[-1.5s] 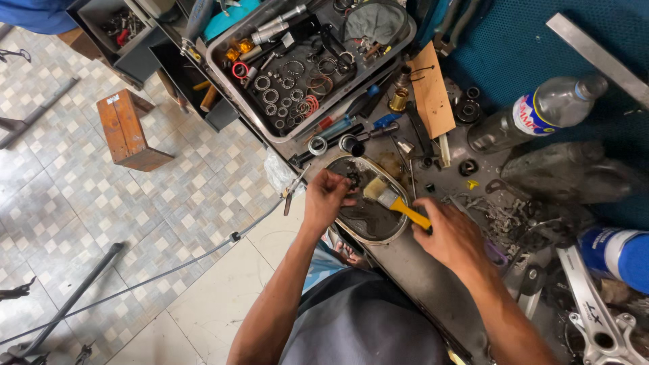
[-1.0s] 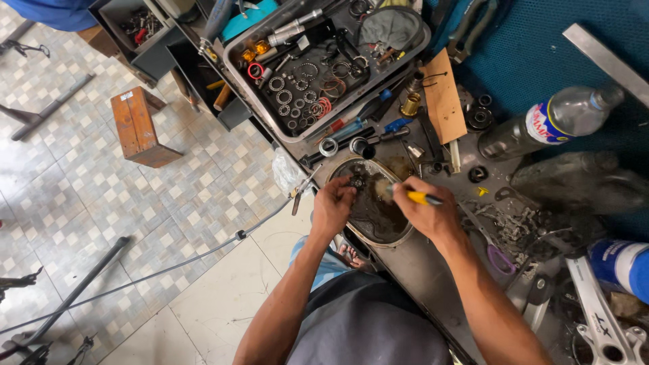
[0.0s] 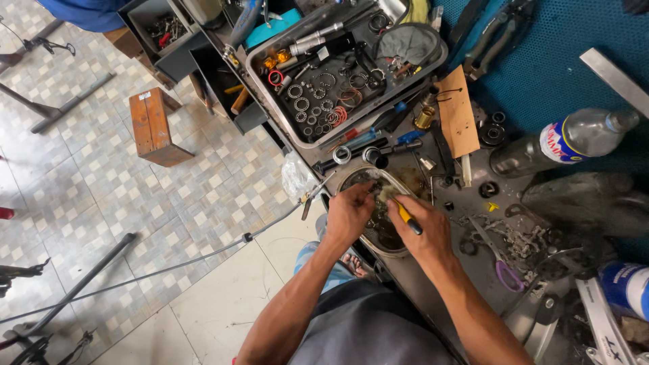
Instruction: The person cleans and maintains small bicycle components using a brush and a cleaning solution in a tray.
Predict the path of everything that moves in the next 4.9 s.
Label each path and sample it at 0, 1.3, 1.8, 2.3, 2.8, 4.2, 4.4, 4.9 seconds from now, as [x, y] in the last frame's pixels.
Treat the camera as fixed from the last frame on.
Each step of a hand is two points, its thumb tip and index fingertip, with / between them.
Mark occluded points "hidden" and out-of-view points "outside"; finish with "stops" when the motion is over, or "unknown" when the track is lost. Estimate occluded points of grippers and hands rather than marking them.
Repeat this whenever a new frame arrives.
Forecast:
yellow-handled cleaning brush: [400, 210] [405, 213] [414, 212] [412, 228] [413, 213] [423, 213] [418, 219] [420, 210]
left hand: [368, 200]/[369, 186] [369, 196]/[368, 182] [372, 196]/[373, 182] [367, 193]/[373, 181] [371, 193]/[372, 181] [370, 191]/[370, 184] [369, 192]/[369, 183] [376, 200]/[383, 182]
right hand: [390, 202]/[395, 197] [394, 204]/[398, 199] [402, 201]/[405, 199] [401, 228]/[414, 217] [399, 205]/[399, 196] [411, 202]/[413, 198] [404, 218]/[405, 203] [412, 204]/[405, 195]

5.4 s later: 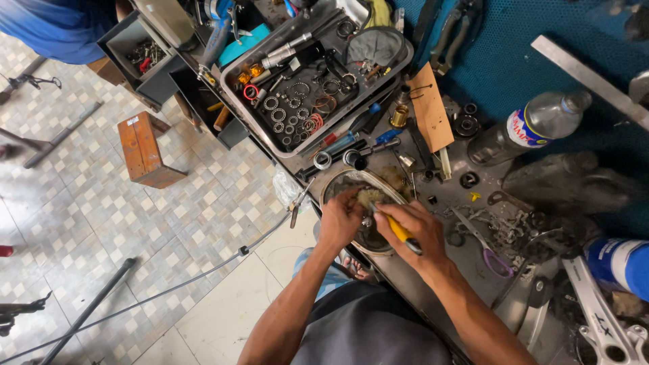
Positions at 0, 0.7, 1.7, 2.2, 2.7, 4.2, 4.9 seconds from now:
yellow-handled cleaning brush: [391, 223] [404, 219] hidden hidden [406, 211] [411, 222] [417, 207]
left hand: [357, 203]/[357, 187] [353, 200]/[353, 187] [369, 200]/[371, 190] [364, 198]/[369, 190] [368, 198]/[366, 183] stops
right hand: [380, 220]/[381, 208] [391, 212]/[393, 207] unknown

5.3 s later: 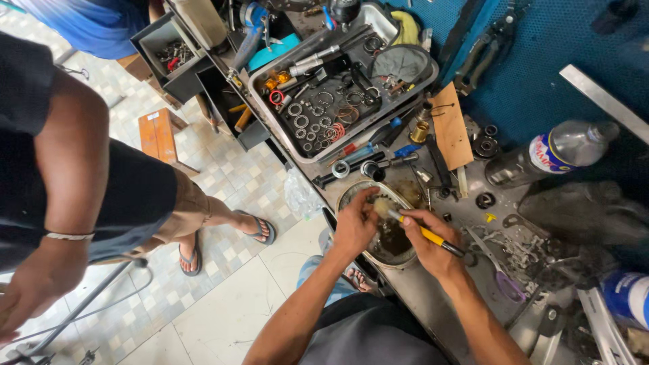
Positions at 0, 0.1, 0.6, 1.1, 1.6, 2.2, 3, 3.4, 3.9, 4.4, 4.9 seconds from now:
yellow-handled cleaning brush: [418, 228] [422, 225] [417, 241] [417, 240] [417, 228] [407, 231] [412, 232] [416, 236] [429, 236] [434, 259] [435, 263]
small black toothed pulley wheel: [373, 200] [374, 199] [369, 192] [373, 197] [380, 204] [375, 207] [376, 207] [379, 208] [380, 210] [413, 213] [419, 217]
left hand: [374, 210]/[375, 190] [372, 207]/[370, 188] [368, 202]/[368, 184] [371, 206]/[367, 191] [374, 210]/[376, 195] [372, 208]/[375, 197] [368, 208]/[371, 197] [368, 212]/[373, 197] [369, 211]/[373, 202] [399, 214]/[397, 211] [403, 217]/[402, 212]
right hand: [408, 219]/[407, 211] [412, 219]/[411, 210] [406, 236]/[408, 227] [405, 234]/[409, 225] [407, 220]/[408, 213] [398, 224]/[401, 215] [400, 225]/[405, 213] [403, 233]/[412, 225] [416, 227]/[420, 226] [422, 250]/[428, 246] [420, 253]/[425, 248]

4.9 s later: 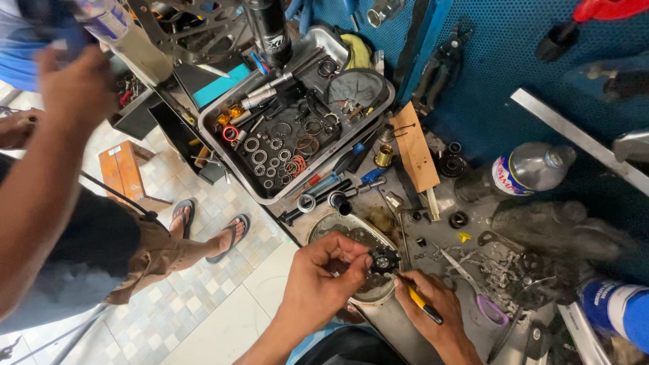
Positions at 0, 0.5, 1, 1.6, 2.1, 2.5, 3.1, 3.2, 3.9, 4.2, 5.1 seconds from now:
yellow-handled cleaning brush: [413, 292] [404, 287] [398, 284] [395, 283] [406, 266] [387, 264] [370, 270] [372, 271] [373, 272] [375, 276] [406, 266]
small black toothed pulley wheel: [383, 261] [352, 247] hidden hidden hidden hidden hidden hidden hidden hidden hidden
small black toothed pulley wheel: hidden hidden hidden [346, 222] [345, 230] [344, 235] [345, 240] [346, 239] [344, 240] [345, 237] [351, 235]
left hand: [367, 261]/[367, 256] [345, 241]/[350, 237] [350, 255]/[343, 229] [339, 230]/[338, 222] [337, 237]/[338, 225] [339, 247]/[338, 233] [341, 248]/[338, 234] [341, 248]/[338, 234] [341, 249]/[339, 235] [340, 246]/[338, 234] [351, 246]/[352, 228]
right hand: [397, 283]/[403, 276] [392, 282]/[397, 271] [386, 281]/[394, 273] [383, 284]/[392, 269] [392, 258]/[392, 251] [374, 256]/[375, 246] [359, 265]/[363, 255] [359, 269]/[362, 258] [358, 267]/[362, 254] [360, 266]/[363, 256] [389, 260]/[391, 251]

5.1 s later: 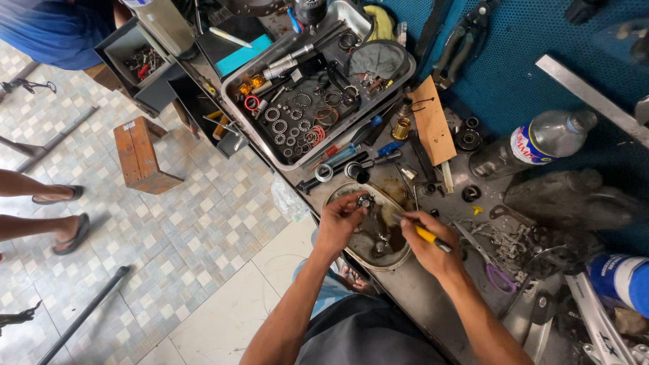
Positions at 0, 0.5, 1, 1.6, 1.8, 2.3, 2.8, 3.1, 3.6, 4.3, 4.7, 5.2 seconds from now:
yellow-handled cleaning brush: [419, 230] [395, 232] [404, 227] [401, 237] [407, 232] [411, 223] [403, 227] [405, 226] [406, 232] [398, 216] stops
right hand: [402, 224]/[404, 217] [386, 228]/[388, 215] [389, 219]/[393, 212] [390, 241]/[400, 223] [397, 228]/[403, 225] [394, 215]/[396, 206] [389, 220]/[393, 211] [392, 221]/[396, 213] [392, 235]/[400, 219] [387, 203]/[400, 217] [385, 202]/[399, 217] [381, 204]/[398, 218]

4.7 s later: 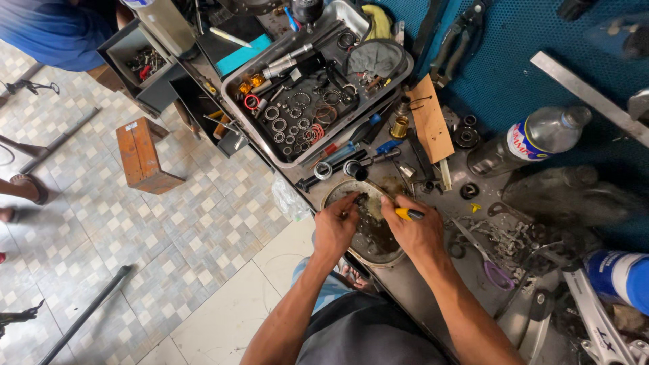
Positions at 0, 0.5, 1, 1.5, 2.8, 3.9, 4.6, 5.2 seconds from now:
yellow-handled cleaning brush: [398, 211] [397, 213] [391, 233] [392, 220] [389, 222] [397, 223] [404, 222] [404, 216]
right hand: [383, 199]/[398, 214] [380, 202]/[396, 215] [380, 236]/[387, 218] [378, 216]/[383, 205] [377, 220]/[381, 210] [383, 217]/[382, 204] [387, 224]/[385, 208] [387, 219]/[386, 210]

